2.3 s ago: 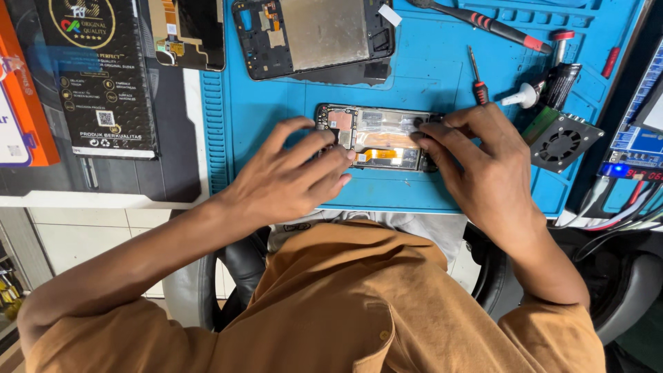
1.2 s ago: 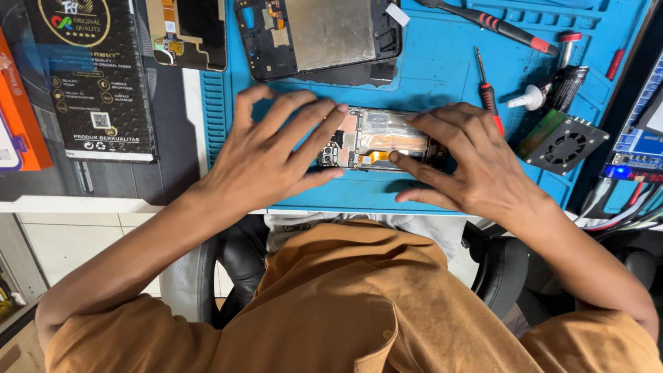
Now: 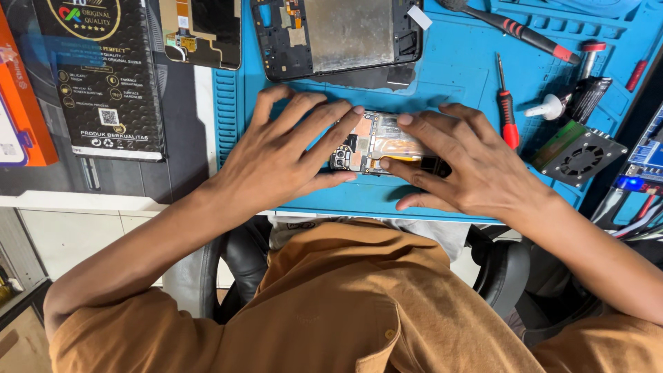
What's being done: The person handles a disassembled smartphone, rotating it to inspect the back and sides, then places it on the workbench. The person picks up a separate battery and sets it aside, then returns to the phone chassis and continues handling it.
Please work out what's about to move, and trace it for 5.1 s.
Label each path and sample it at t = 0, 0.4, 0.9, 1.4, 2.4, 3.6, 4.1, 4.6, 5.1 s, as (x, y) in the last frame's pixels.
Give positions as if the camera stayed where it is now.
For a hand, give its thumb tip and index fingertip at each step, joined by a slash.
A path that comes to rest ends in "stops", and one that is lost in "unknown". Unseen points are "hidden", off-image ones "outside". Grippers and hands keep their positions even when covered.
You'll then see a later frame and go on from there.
left hand: (351, 177)/(353, 110) (352, 177)/(354, 111) (352, 180)/(354, 111) (353, 179)/(355, 111) (353, 177)/(353, 109) (376, 145)/(366, 140) (378, 138)/(374, 127) (381, 138)/(377, 125) (384, 139)/(379, 128)
right hand: (404, 211)/(387, 167) (402, 211)/(384, 168) (396, 208)/(382, 164) (395, 207)/(379, 163) (391, 208)/(378, 162) (442, 147)/(445, 127) (440, 134)/(444, 128) (442, 145)/(443, 133) (439, 160)/(440, 150)

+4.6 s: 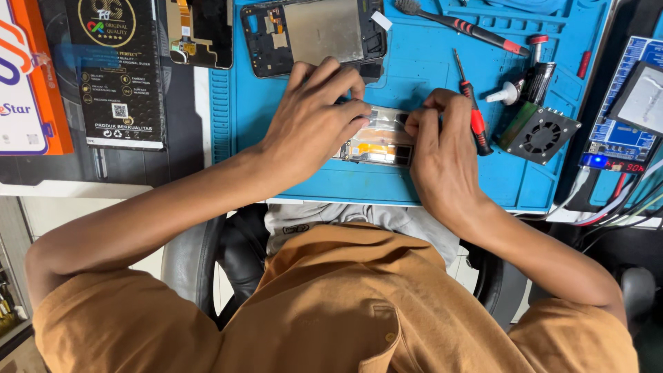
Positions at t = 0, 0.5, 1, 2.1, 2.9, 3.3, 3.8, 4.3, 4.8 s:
left hand: (367, 126)/(363, 115) (369, 126)/(364, 116) (357, 128)/(367, 110) (361, 167)/(359, 160) (360, 176)/(363, 170) (362, 175)/(362, 173) (358, 177)/(369, 161) (354, 179)/(372, 161) (354, 178)/(365, 159)
right hand: (421, 132)/(420, 118) (418, 142)/(417, 130) (424, 151)/(420, 141) (421, 164)/(422, 162) (420, 173)/(412, 162) (416, 174)/(412, 163) (410, 177)/(412, 166) (409, 180)/(423, 173) (384, 181)/(399, 165)

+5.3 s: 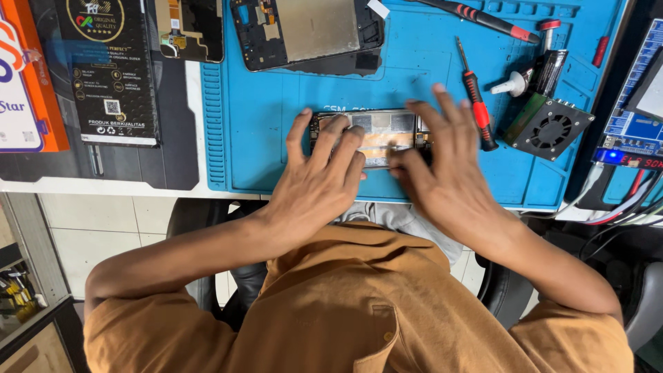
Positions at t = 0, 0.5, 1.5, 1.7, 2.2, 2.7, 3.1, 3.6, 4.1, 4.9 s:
opened smartphone chassis: (373, 139) (372, 136) (372, 139) (369, 142) (373, 144) (367, 148) (357, 152) stops
small black and green fan module: (549, 127) (549, 127) (549, 127) (564, 124) (608, 115) (609, 46) (605, 39) hidden hidden hidden
black phone frame with metal plate: (308, 27) (308, 27) (308, 27) (308, 27) (308, 27) (308, 27) (289, 27) (295, 30) (302, 34) (295, 47)
left hand: (356, 171)/(342, 158) (355, 167)/(353, 156) (354, 161)/(340, 154) (350, 167)/(337, 162) (366, 175)/(355, 162) (360, 185)/(356, 156) (283, 74)/outside unknown
right hand: (389, 168)/(404, 160) (377, 175)/(388, 154) (389, 169)/(416, 156) (437, 170)/(483, 115) (585, 157)/(658, 77) (587, 77)/outside (587, 77)/outside (602, 20)/(572, 6) outside outside

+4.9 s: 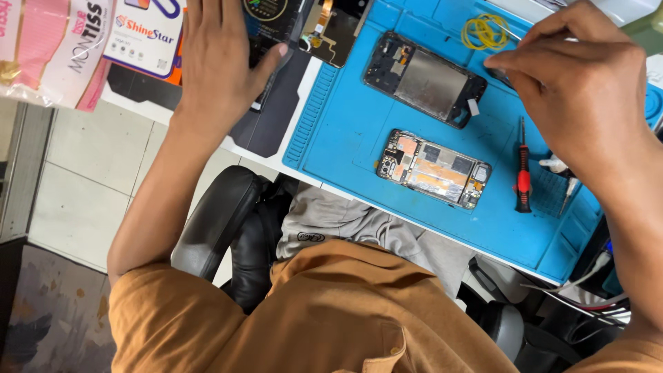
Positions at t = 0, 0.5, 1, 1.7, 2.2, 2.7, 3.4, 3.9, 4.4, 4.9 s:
black battery pack with gold logo: (264, 41) (259, 48) (260, 39) (263, 25) (261, 12) (287, 19) (269, 8) outside stops
phone screen with orange flex cable: (338, 25) (338, 25) (338, 25) (338, 25) (338, 25) (338, 25) (338, 25) (352, 10) (326, 21) (322, 8)
left hand: (280, 50)/outside (259, 45)/(235, 6) unknown
right hand: (513, 65)/(503, 62) (488, 65)/(492, 59) (497, 71)/(500, 63) (500, 74)/(509, 70) (496, 86)/(506, 75) (496, 87)/(508, 74) (528, 78)/(513, 76) (517, 91)/(516, 89) (527, 85)/(525, 84) (582, 102)/(582, 95)

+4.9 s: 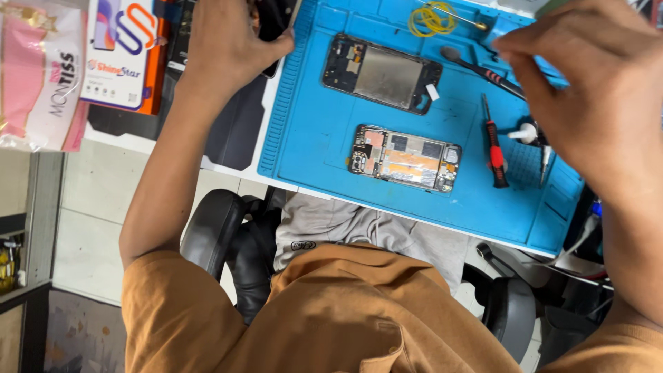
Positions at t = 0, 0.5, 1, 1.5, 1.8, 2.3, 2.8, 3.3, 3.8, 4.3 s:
opened smartphone chassis: (405, 159) (405, 159) (405, 159) (405, 159) (407, 157) (409, 156) (416, 151) (455, 133) (444, 143) (442, 145)
black battery pack with gold logo: (184, 26) (184, 26) (227, 25) (224, 13) stops
phone screen with orange flex cable: (272, 26) (297, 27) (289, 28) stops
left hand: (287, 34)/(260, 9) (304, 44)/outside (238, 40)/outside (261, 31)/outside (365, 181)/(387, 105) (366, 179)/(389, 112) (373, 174)/(408, 92) (394, 104)/(400, 104) (386, 112)/(395, 112) (385, 105)/(397, 101)
right hand: (521, 71)/(517, 64) (562, 92)/(571, 76) (546, 119)/(559, 108) (513, 158)/(528, 135) (429, 194)/(449, 131) (430, 192)/(450, 127) (433, 189)/(465, 125) (482, 186)/(550, 116) (518, 154)/(508, 143) (514, 156)/(505, 147)

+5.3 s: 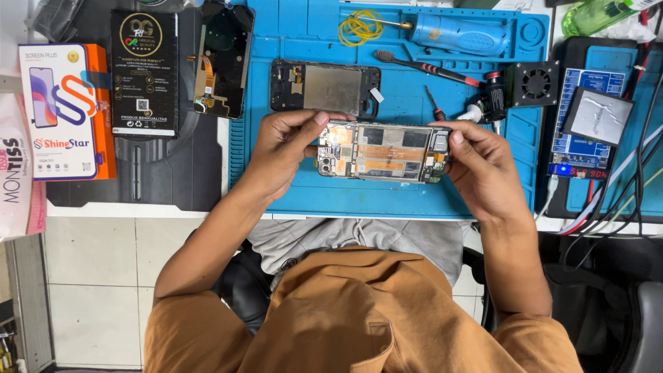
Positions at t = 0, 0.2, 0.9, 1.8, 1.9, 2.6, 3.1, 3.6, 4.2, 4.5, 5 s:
opened smartphone chassis: (383, 151) (382, 150) (383, 147) (369, 149) (369, 151) (363, 151) (366, 158) (366, 158) (366, 158) (368, 155) (377, 154)
left hand: (325, 116)/(345, 118) (324, 116)/(342, 118) (348, 186)/(347, 105) (338, 184)/(336, 125) (337, 185)/(336, 126) (325, 177)/(329, 107) (297, 120)/(311, 33) (297, 125)/(308, 34) (316, 145)/(319, 64) (333, 187)/(336, 115) (362, 195)/(360, 169)
right hand: (453, 134)/(433, 128) (453, 137)/(435, 129) (447, 131)/(443, 122) (408, 178)/(416, 120) (408, 179)/(416, 120) (405, 183)/(408, 120) (459, 157)/(453, 137) (465, 130)/(436, 123) (449, 94)/(452, 87) (448, 114)/(424, 104) (394, 193)/(394, 169)

